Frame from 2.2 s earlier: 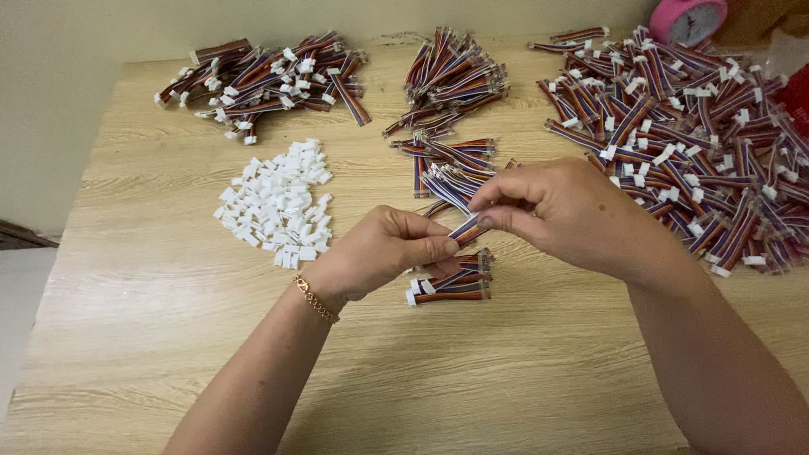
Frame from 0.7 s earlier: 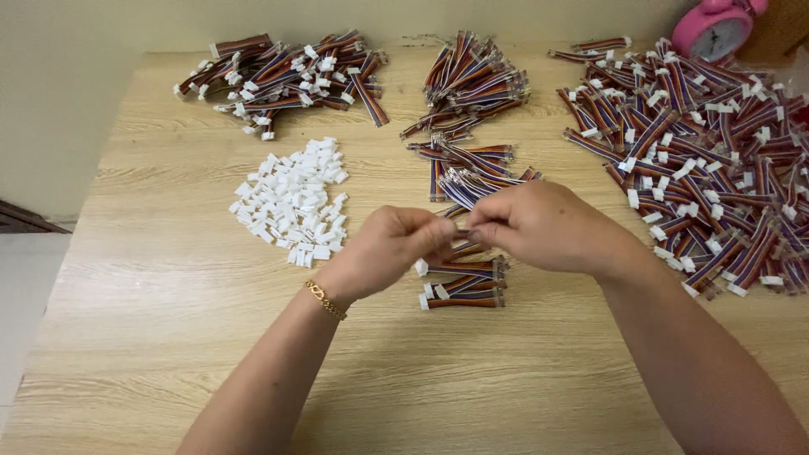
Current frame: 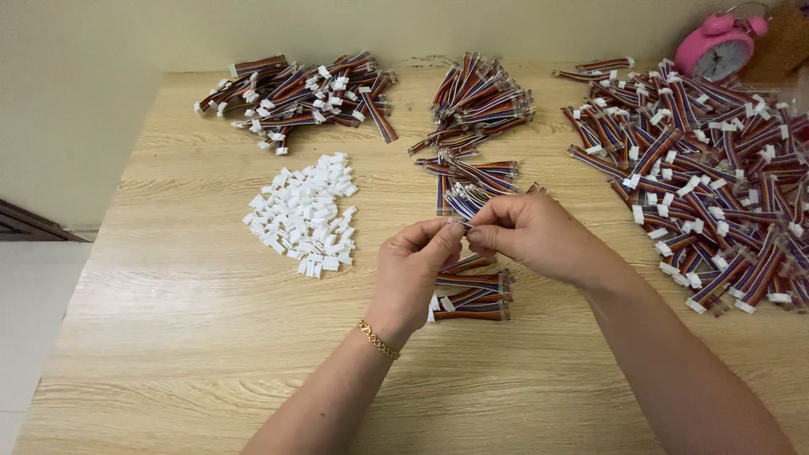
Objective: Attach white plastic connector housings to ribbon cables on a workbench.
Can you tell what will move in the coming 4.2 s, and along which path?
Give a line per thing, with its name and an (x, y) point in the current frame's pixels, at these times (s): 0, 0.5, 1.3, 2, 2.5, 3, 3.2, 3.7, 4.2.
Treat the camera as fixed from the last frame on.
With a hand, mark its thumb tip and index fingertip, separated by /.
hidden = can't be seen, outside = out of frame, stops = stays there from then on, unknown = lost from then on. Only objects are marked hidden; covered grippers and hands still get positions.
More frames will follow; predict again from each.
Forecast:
left hand: (459, 226)/(457, 224) (459, 226)/(458, 221) (452, 219)/(455, 215) (454, 221)/(458, 212) (451, 221)/(455, 215) (461, 220)/(462, 223) (464, 218)/(464, 223) (365, 195)/(362, 199) (361, 204)/(364, 194)
right hand: (469, 237)/(468, 242) (465, 230)/(462, 235) (464, 234)/(460, 236) (464, 230)/(460, 233) (466, 232)/(461, 233) (475, 236)/(466, 239) (472, 235)/(464, 238) (481, 232)/(475, 241) (485, 230)/(479, 239)

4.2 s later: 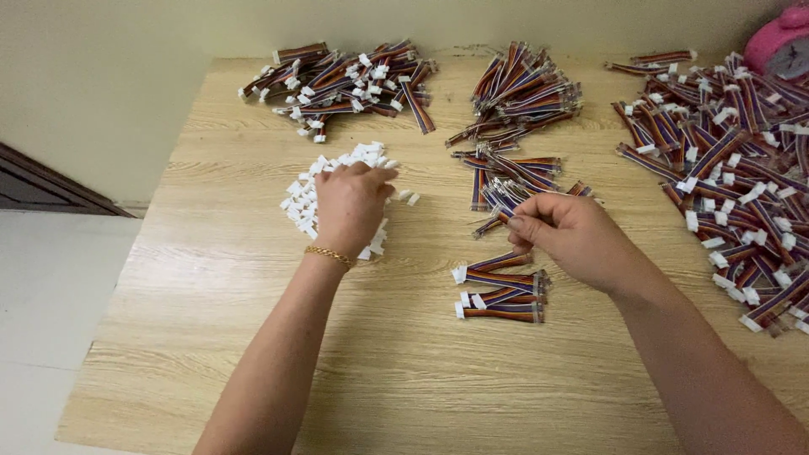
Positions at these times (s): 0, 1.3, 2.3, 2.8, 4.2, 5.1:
multicolored ribbon cable: (508, 217) (516, 233) (514, 247) (517, 246) (523, 239) (520, 235)
white plastic connector housing: hidden (479, 240) (489, 238) (492, 239) (499, 228) (498, 228)
left hand: (390, 190)/(394, 180) (477, 242)/(483, 223) (481, 238)/(493, 219) (484, 243)/(493, 222) (493, 234)/(501, 213) (491, 234)/(503, 214)
right hand: (517, 223)/(510, 232) (524, 235)/(521, 249) (527, 257)/(530, 269) (530, 259)/(535, 266) (531, 246)/(530, 257) (523, 244)/(528, 259)

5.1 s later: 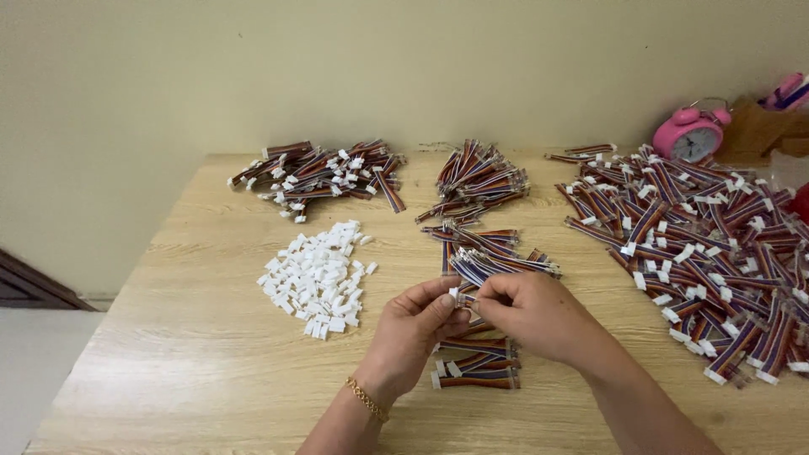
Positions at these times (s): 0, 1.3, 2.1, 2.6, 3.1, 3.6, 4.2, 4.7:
left hand: (449, 301)/(459, 282) (441, 297)/(450, 280) (439, 293)/(447, 283) (438, 290)/(447, 279) (437, 287)/(446, 279) (437, 291)/(446, 280) stops

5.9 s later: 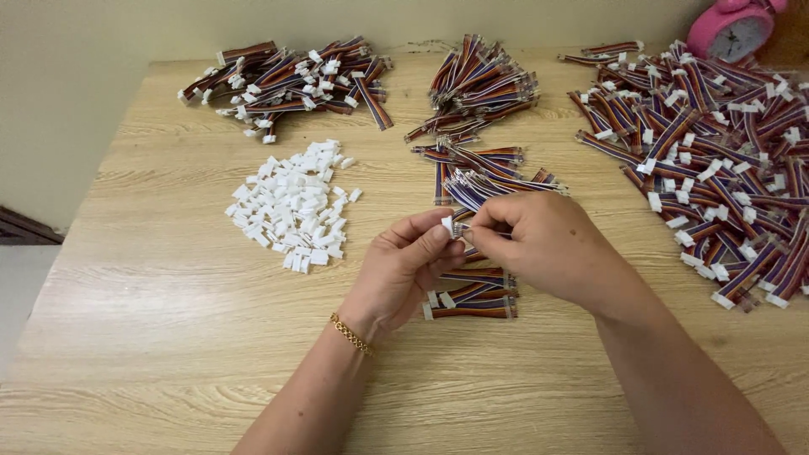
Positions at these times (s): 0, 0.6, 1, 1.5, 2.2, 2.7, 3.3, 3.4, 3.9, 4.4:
left hand: (439, 228)/(447, 210) (441, 227)/(453, 225) (440, 225)/(453, 227) (440, 226)/(453, 226) (439, 228)/(452, 224) (445, 230)/(455, 225) stops

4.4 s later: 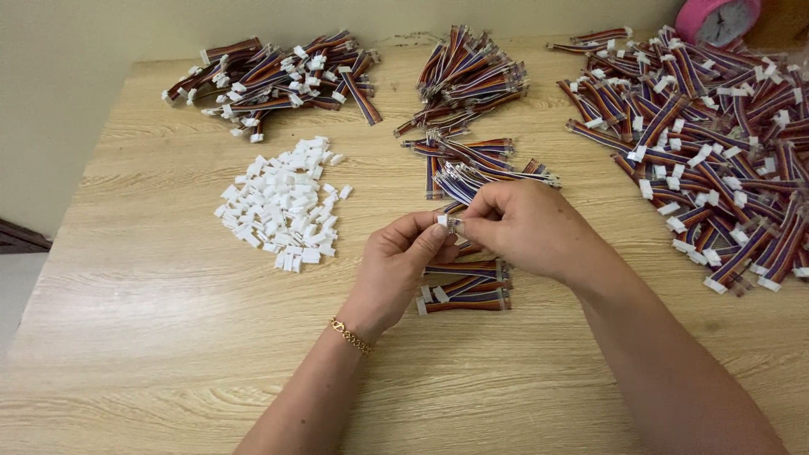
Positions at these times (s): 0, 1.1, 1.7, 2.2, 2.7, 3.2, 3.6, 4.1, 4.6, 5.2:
multicolored ribbon cable: (461, 222) (464, 224) (468, 223) (466, 224) (470, 229) stops
white plastic connector housing: (442, 220) (446, 222) (449, 221) (447, 221) (453, 227) (452, 225) (453, 231) (450, 228) (452, 229) (457, 231)
left hand: (437, 226)/(448, 221) (446, 231)/(453, 220) (444, 230)/(453, 220) (446, 230)/(457, 222) (451, 238)/(459, 229) (449, 235)/(459, 224) (447, 239)/(457, 230) (447, 232)/(453, 218) (448, 235)/(456, 223) (459, 242)/(464, 230)
right hand: (468, 232)/(470, 236) (475, 231)/(473, 242) (481, 228)/(475, 237) (474, 228)/(477, 241) (476, 232)/(479, 246) (475, 237)/(487, 259) (477, 240)/(485, 257) (482, 243)/(489, 256) (480, 236)/(484, 245) (479, 235)/(485, 252)

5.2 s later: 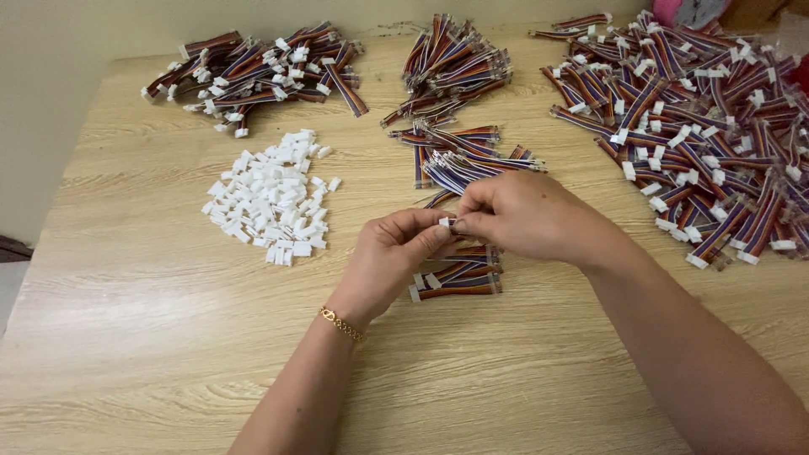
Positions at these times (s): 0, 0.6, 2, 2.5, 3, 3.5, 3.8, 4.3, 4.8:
multicolored ribbon cable: (460, 221) (462, 218) (458, 226) (471, 210) (450, 239) (461, 236) (460, 236) (462, 258) (462, 258)
white plastic connector housing: (444, 221) (439, 217) (441, 224) (421, 209) hidden hidden hidden (420, 259) (420, 259)
multicolored ribbon cable: hidden hidden hidden hidden (463, 140) (463, 140) (461, 131) (484, 80) (498, 102)
left hand: (446, 232)/(451, 220) (438, 223)/(445, 213) (441, 233)/(448, 220) (414, 211)/(421, 200) (413, 238)/(415, 222) (452, 245)/(450, 223) (441, 238)/(437, 219) (419, 217)/(418, 189) (424, 222)/(420, 191)
right hand: (466, 225)/(472, 241) (460, 235)/(475, 246) (461, 225)/(477, 255) (545, 156)/(535, 161) (536, 182)/(534, 175) (487, 132)/(489, 121) (495, 126)/(493, 127) (528, 75)/(526, 65) (538, 97)/(535, 83)

